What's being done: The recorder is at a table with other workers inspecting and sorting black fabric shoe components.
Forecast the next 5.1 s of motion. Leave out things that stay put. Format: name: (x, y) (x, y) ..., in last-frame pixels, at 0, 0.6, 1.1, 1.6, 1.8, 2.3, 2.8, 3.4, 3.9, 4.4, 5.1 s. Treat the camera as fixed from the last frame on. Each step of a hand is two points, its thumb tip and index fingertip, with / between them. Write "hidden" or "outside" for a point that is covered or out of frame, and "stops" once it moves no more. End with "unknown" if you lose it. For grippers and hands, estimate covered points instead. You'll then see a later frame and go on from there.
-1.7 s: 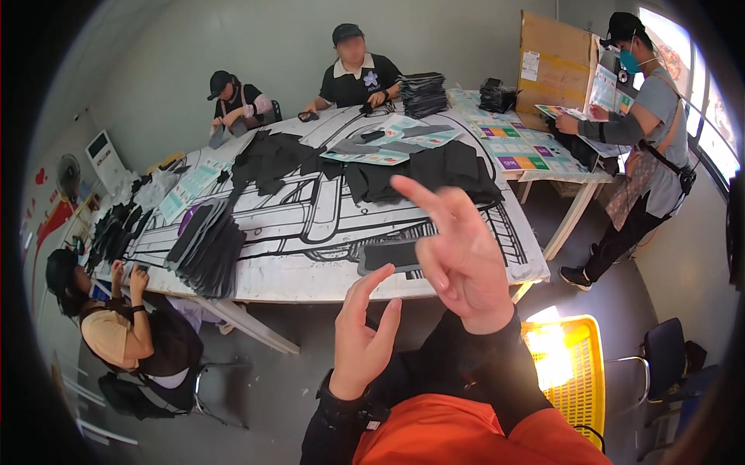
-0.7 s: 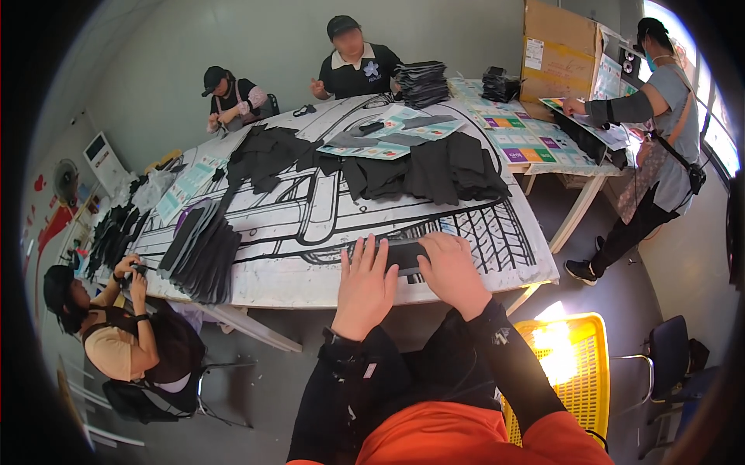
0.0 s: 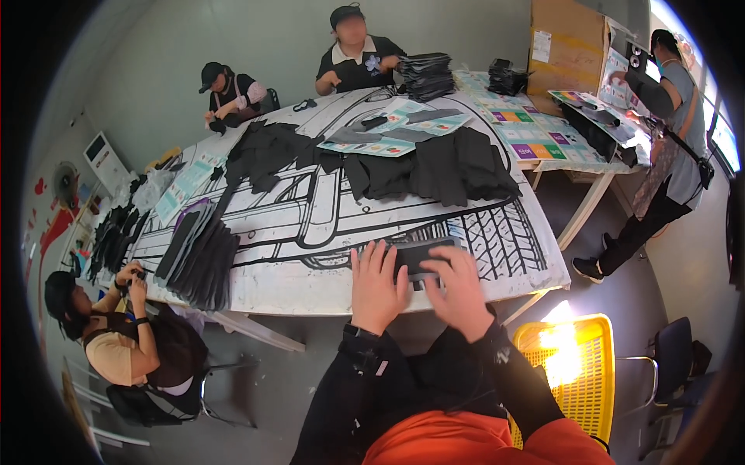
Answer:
black fabric panel with grey border: (412, 258) (423, 262) (423, 262) (423, 262) (423, 262) (423, 262) (423, 262) (423, 262) (423, 262) (413, 270) (382, 305)
left hand: (401, 270)/(393, 248) (402, 270)/(393, 248) (404, 269)/(396, 250) (374, 278)/(366, 262) (399, 278)/(390, 257) (396, 267)/(389, 247) (395, 264)/(387, 243) (405, 280)/(404, 251) (417, 280)/(410, 248) (417, 292)/(409, 260) (340, 306)/(319, 310)
right hand: (422, 285)/(420, 269) outside outside outside (316, 264)/(348, 166) (490, 447)/(412, 443) (483, 244)/(473, 238) (425, 279)/(431, 249) (432, 278)/(436, 250) (428, 291)/(424, 261) (417, 317)/(407, 287)

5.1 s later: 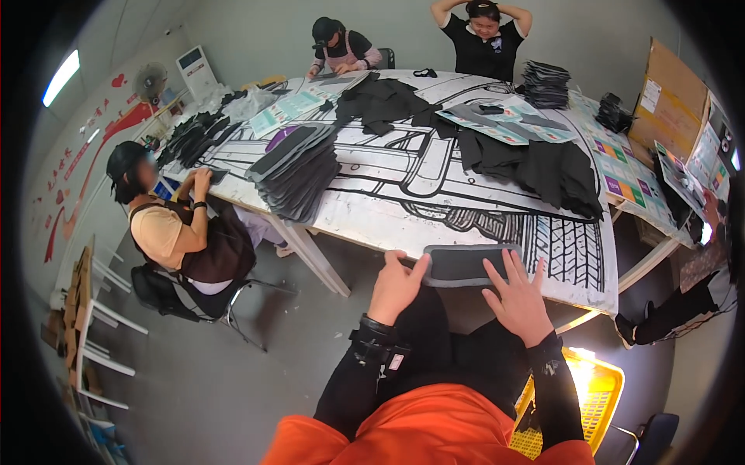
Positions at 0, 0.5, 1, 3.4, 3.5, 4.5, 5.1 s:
black fabric panel with grey border: (469, 265) (418, 232) (277, 137) (289, 145) stops
left hand: (424, 257)/(400, 255) (390, 241)/(386, 230) (251, 142)/(242, 145) (351, 141)/(341, 126) (365, 152)/(357, 138) (422, 221)/(421, 215) (420, 221)/(420, 219)
right hand: (488, 291)/(489, 260) (493, 265)/(495, 241) (514, 255)/(514, 247) (521, 261)/(522, 256) (521, 261)/(521, 256) (546, 140)/(547, 135) (542, 116)/(543, 117)

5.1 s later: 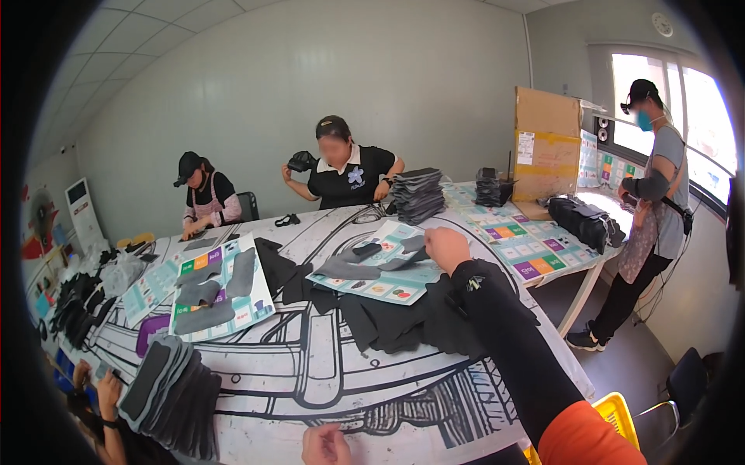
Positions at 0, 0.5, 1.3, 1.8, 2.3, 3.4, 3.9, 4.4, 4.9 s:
grey fabric strip: (404, 263) (415, 220) (423, 192) (447, 206) (580, 215) (581, 322) (590, 327) (504, 390) (433, 422)
grey fabric strip: (347, 270) (362, 275) (520, 361) (464, 408) (403, 346) (348, 285) (358, 285) stops
left hand: (336, 432)/(335, 428) (338, 428)/(336, 423) (452, 355)/(415, 318) (417, 385)/(416, 386) (352, 299)/(354, 296) (319, 297)/(321, 296) (344, 307)/(344, 311) (385, 425)/(427, 419) (346, 437)/(385, 424)
right hand: (429, 242)/(430, 242) (420, 182)/(422, 180) (394, 67)/(392, 67) (449, 66)/(446, 71) (600, 159)/(597, 156) (625, 297)/(629, 293) (625, 316)/(630, 307) (523, 399)/(518, 390) (508, 400)/(507, 392)

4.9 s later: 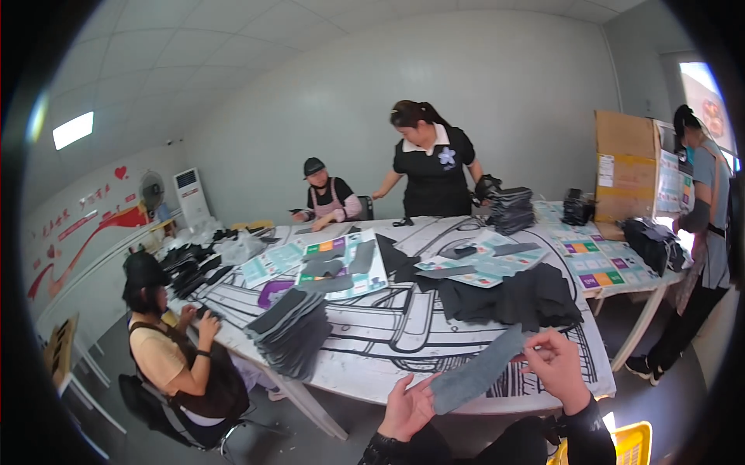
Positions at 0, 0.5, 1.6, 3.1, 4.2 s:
black fabric strip: hidden hidden hidden (543, 291) (474, 383)
left hand: (413, 375)/(444, 373) (426, 366)/(423, 358) outside/(543, 446) (405, 375)/(408, 372) (434, 397)/(427, 396)
right hand: (528, 352)/(528, 346) (518, 389)/(521, 385) (521, 385)/(523, 380) (547, 293)/(552, 287) (516, 388)/(520, 380)

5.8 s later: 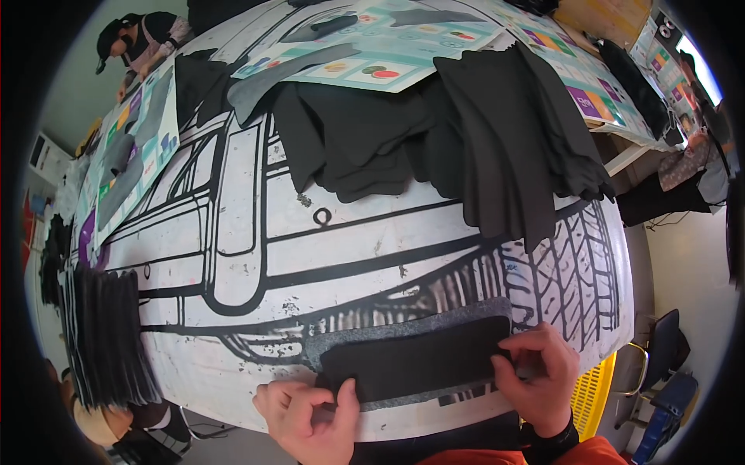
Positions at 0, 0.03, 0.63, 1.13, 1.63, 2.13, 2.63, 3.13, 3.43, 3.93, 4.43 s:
left hand: (345, 383)/(329, 398) (345, 384)/(328, 399) (353, 383)/(333, 401) (346, 382)/(329, 402) (344, 382)/(329, 403) (350, 381)/(333, 401) (346, 380)/(309, 391) (348, 377)/(316, 383) stops
right hand: (500, 360)/(508, 348) (499, 360)/(508, 349) (510, 362)/(519, 347) (501, 362)/(512, 350) (500, 362)/(510, 351) (508, 361)/(517, 348) (501, 364)/(515, 346) (499, 361)/(515, 340) (494, 367)/(515, 340) (495, 366)/(519, 335) (494, 358)/(519, 331)

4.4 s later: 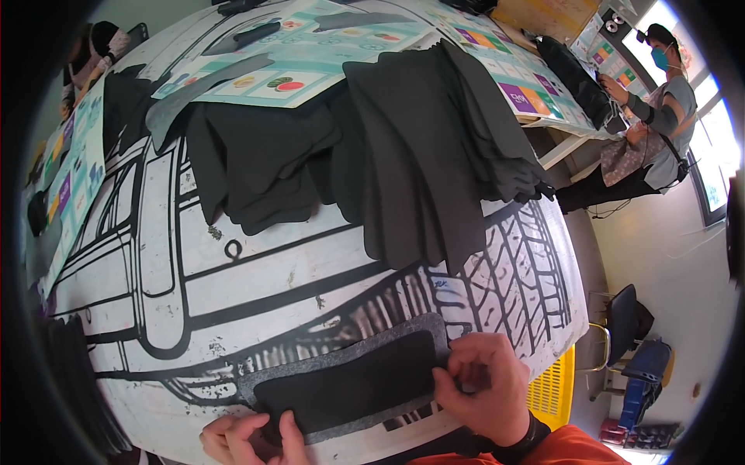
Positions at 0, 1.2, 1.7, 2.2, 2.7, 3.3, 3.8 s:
black fabric strip: (348, 385) (371, 428) stops
left hand: (282, 412)/(261, 417) (375, 389)/(344, 347) (366, 372)/(336, 323) (360, 376)/(322, 329) (358, 368)/(304, 323) (363, 376)/(310, 333) (205, 408)/(177, 405)
right hand: (438, 374)/(459, 346) (380, 398)/(375, 354) (372, 367)/(359, 320) (369, 374)/(358, 323) (374, 377)/(368, 323) (375, 368)/(369, 314) (453, 316)/(458, 298)

